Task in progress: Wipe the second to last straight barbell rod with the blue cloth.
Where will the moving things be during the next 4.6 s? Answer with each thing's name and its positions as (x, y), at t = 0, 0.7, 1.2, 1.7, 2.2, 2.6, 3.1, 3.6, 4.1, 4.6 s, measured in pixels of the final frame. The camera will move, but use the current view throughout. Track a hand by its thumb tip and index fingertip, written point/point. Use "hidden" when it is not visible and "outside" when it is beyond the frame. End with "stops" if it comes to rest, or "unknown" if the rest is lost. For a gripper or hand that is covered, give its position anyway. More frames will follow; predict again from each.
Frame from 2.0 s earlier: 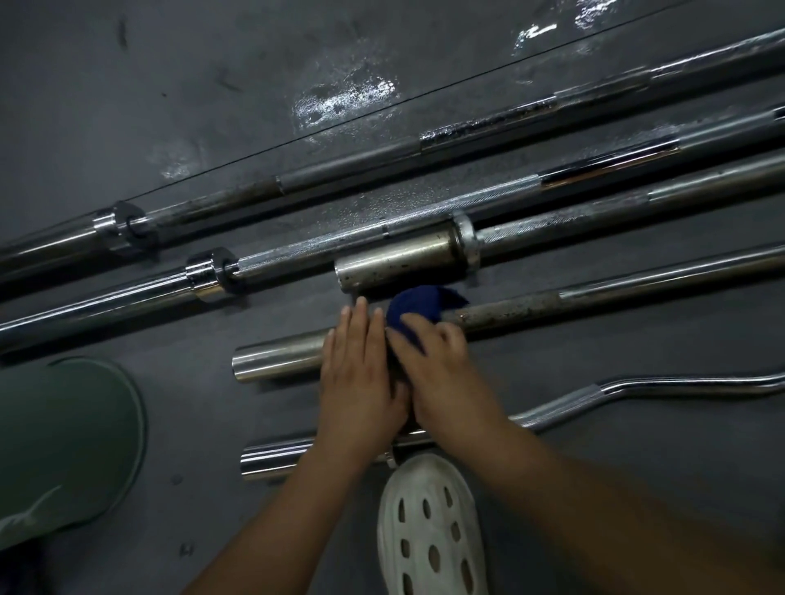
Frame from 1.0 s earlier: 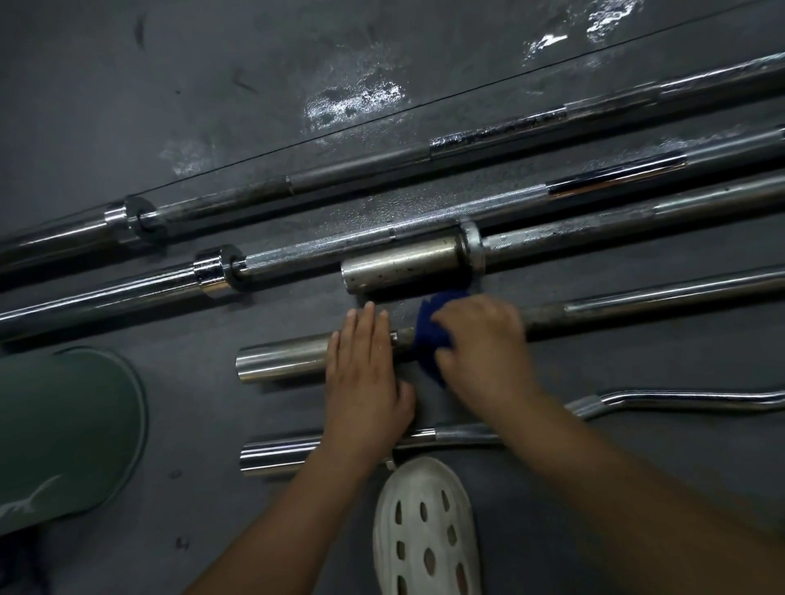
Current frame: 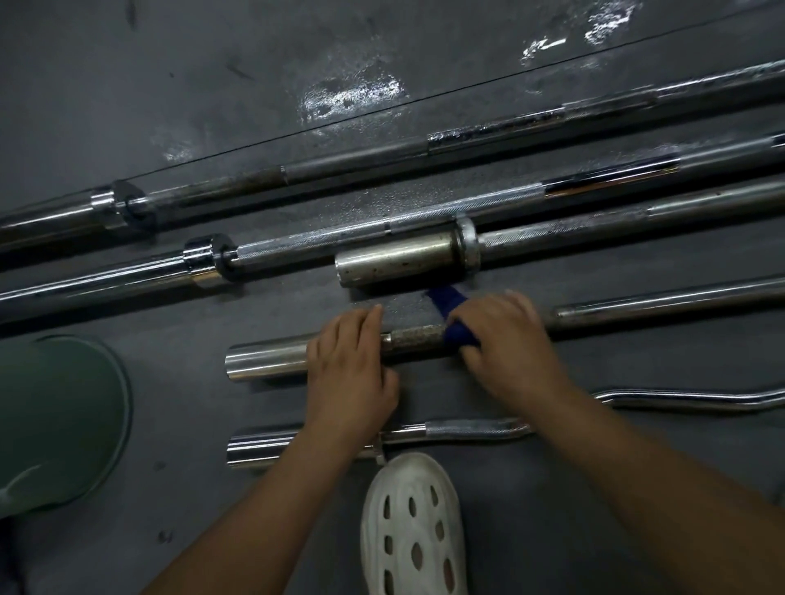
blue cloth: (455, 319) (423, 348) (487, 326) (535, 327) (558, 297) (581, 314) (421, 349) (486, 342) (572, 317) (600, 381)
short straight barbell with smooth sleeves: (699, 301) (700, 306) (711, 310) (712, 307) (718, 309) (723, 311) (709, 308) (732, 307) (745, 309) outside
left hand: (386, 372)/(373, 311) (381, 385)/(373, 324) (381, 393)/(374, 330) (377, 394)/(372, 329) (382, 394)/(375, 330) (378, 396)/(373, 329) (376, 392)/(365, 317) (389, 412)/(383, 334) (417, 433)/(425, 352) (498, 401)/(481, 308)
right hand: (471, 348)/(458, 324) (422, 366)/(430, 332) (499, 353)/(475, 334) (567, 317)/(547, 290) (539, 344)/(521, 326) (569, 330)/(570, 308) (453, 332)/(435, 310) (521, 327)/(518, 315) (603, 317)/(587, 309) (621, 332)/(622, 329)

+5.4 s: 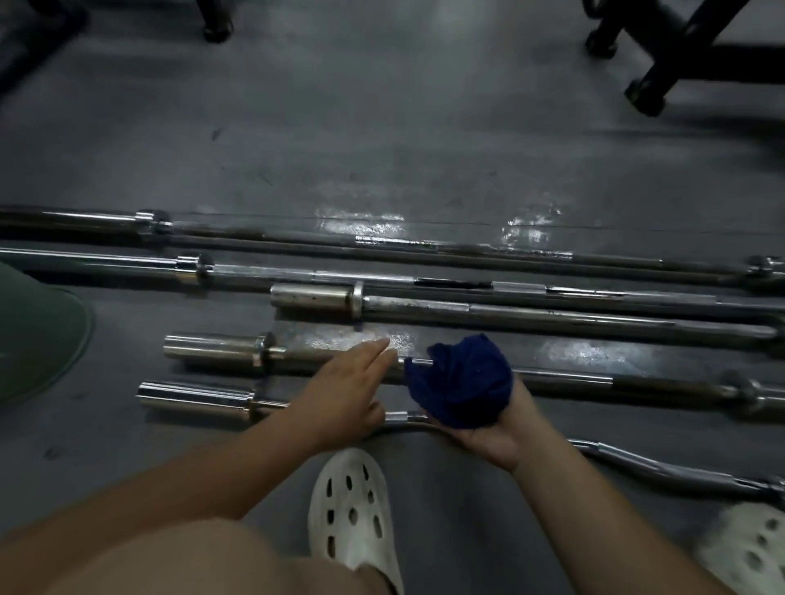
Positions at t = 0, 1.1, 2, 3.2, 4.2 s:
blue cloth: (461, 380) (497, 367) (565, 365) (574, 374) (488, 385)
short straight barbell with smooth sleeves: (505, 374) (500, 361) (510, 353) (502, 363) (501, 379)
left hand: (381, 401)/(394, 343) (419, 410)/(416, 367) (431, 394)/(425, 346) (417, 399)/(412, 362) (404, 414)/(398, 375)
right hand: (465, 356)/(441, 361) (472, 366)/(484, 364) (561, 354)/(567, 356) (587, 368)/(583, 373) (503, 384)/(496, 369)

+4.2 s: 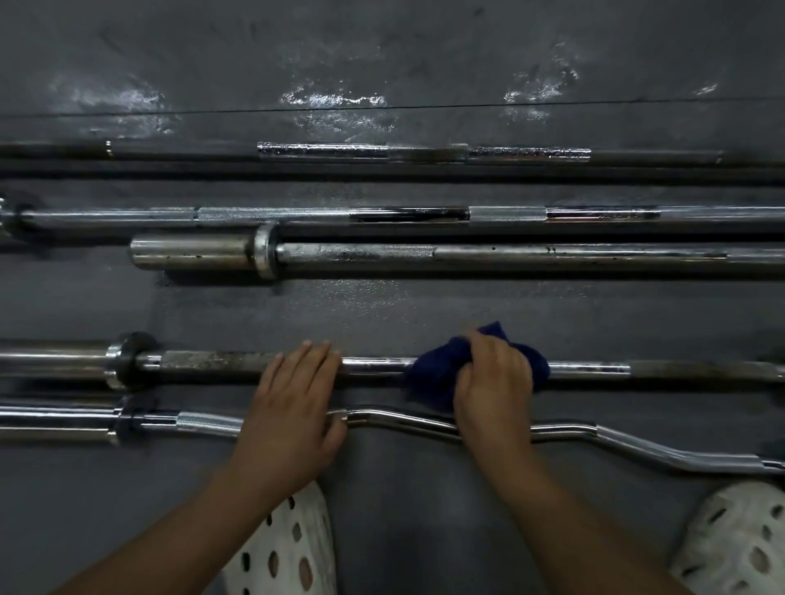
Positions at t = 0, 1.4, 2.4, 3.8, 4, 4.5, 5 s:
blue cloth: (456, 366) (505, 340) (752, 440) (757, 371) (738, 354) (709, 323) (670, 363)
short straight barbell with smooth sleeves: (472, 368) (470, 339) (604, 466) (466, 373) (469, 362) (461, 336) (467, 361)
left hand: (338, 420)/(333, 361) (355, 376)/(336, 331) (651, 509)/(581, 376) (595, 440)/(568, 366) (601, 416)/(573, 342) (595, 394)/(567, 331) (616, 417)/(588, 361)
right hand: (477, 366)/(469, 341) (523, 351)/(520, 325) outside (765, 401)/(751, 367) (758, 372)/(734, 349) (720, 347)/(695, 321) (690, 364)/(660, 348)

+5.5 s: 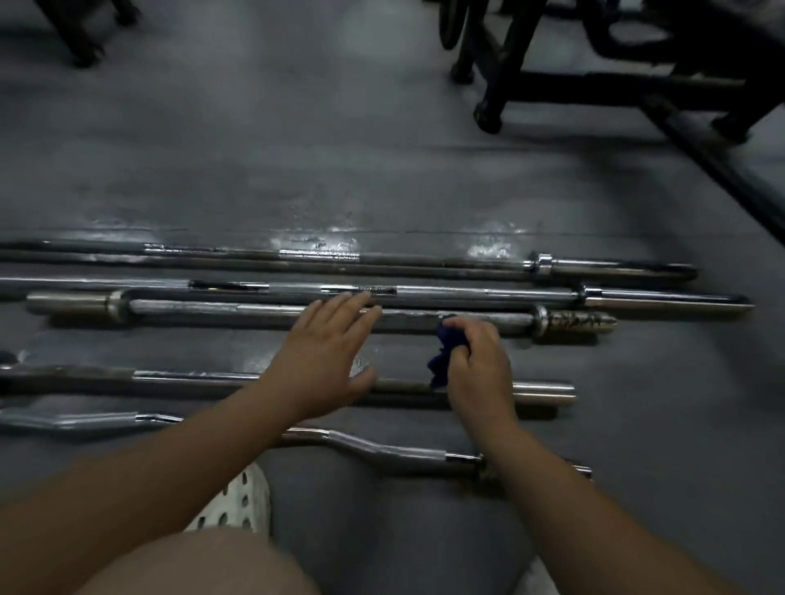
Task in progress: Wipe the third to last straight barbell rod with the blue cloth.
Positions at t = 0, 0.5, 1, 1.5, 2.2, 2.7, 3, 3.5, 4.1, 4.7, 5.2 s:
blue cloth: (448, 352) (640, 339) (566, 315) (525, 303) (508, 319) (470, 322) (479, 326) (499, 321) (478, 308) (500, 314) (465, 310)
left hand: (374, 369)/(370, 313) (468, 350)/(451, 266) (473, 337)/(463, 295) (465, 328)/(454, 301) (439, 347)/(434, 318) (441, 365)/(437, 335) (440, 372)/(437, 343) (451, 351)/(438, 320) (439, 351)/(427, 323) (444, 342)/(432, 312) (442, 345)/(430, 315)
right hand: (461, 350)/(438, 326) (671, 329)/(648, 293) (585, 309)/(568, 287) (535, 300)/(525, 284) (512, 331)/(514, 310) (480, 339)/(471, 327) (473, 343)/(464, 336) (510, 335)/(495, 318) (467, 327)/(460, 317) (500, 330)/(492, 318) (463, 329)/(451, 316)

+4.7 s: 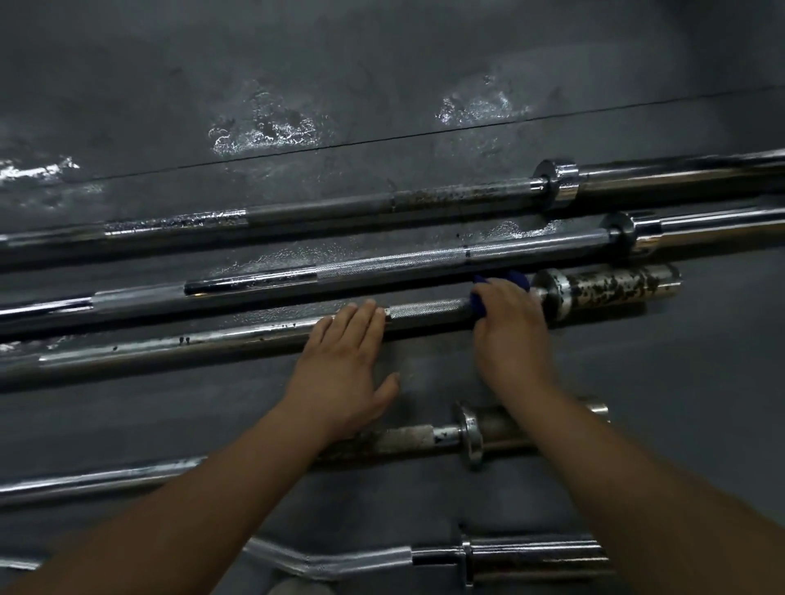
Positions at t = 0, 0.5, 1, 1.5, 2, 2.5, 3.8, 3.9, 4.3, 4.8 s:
blue cloth: (493, 292) (433, 296) (489, 288) (497, 310) (489, 330) (511, 343) (479, 318) (500, 299) (426, 343) (498, 344)
straight barbell with corroded sleeve: (184, 343) (182, 344) (183, 345) (182, 369) (181, 393) (179, 397) (181, 370) (181, 370) (183, 398) (193, 396)
left hand: (398, 372)/(379, 306) (397, 373)/(378, 309) (396, 372)/(377, 307) (394, 383)/(384, 333) (401, 420)/(388, 357) (397, 434)/(386, 368) (384, 395)/(370, 333) (384, 394)/(371, 335) (393, 423)/(378, 363) (397, 426)/(373, 366)
right hand: (494, 322)/(481, 298) (432, 335)/(412, 307) (477, 316)/(466, 294) (504, 339)/(484, 325) (472, 358)/(462, 339) (496, 381)/(496, 332) (493, 327)/(477, 301) (493, 330)/(481, 319) (427, 366)/(410, 349) (527, 358)/(509, 325)

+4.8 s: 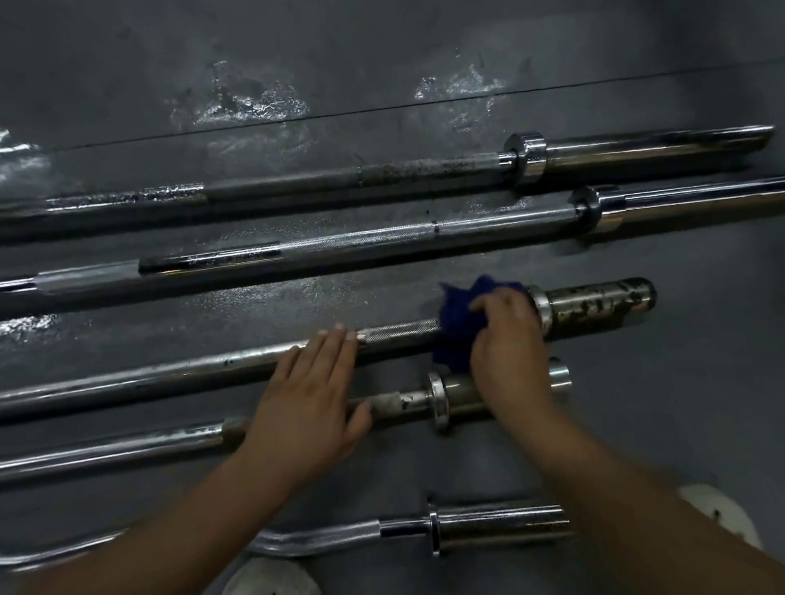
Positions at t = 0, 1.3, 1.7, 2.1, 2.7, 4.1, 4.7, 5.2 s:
blue cloth: (466, 319) (434, 292) (347, 304) (415, 294) (402, 329) (388, 295) (411, 290) (439, 313)
straight barbell with corroded sleeve: (153, 378) (135, 346) (136, 348) (137, 358) (137, 386) (129, 342) (135, 335) (138, 339)
left hand: (364, 402)/(342, 344) (353, 370)/(337, 306) (350, 378)/(331, 323) (354, 362)/(344, 315) (356, 406)/(347, 354) (360, 372)/(336, 313) (360, 359)/(341, 294) (358, 367)/(338, 303)
right hand: (494, 332)/(478, 300) (448, 329)/(454, 276) (373, 325)/(350, 301) (422, 307)/(431, 289) (423, 351)/(410, 325) (405, 310)/(390, 283) (421, 290)/(430, 276) (445, 306)/(439, 293)

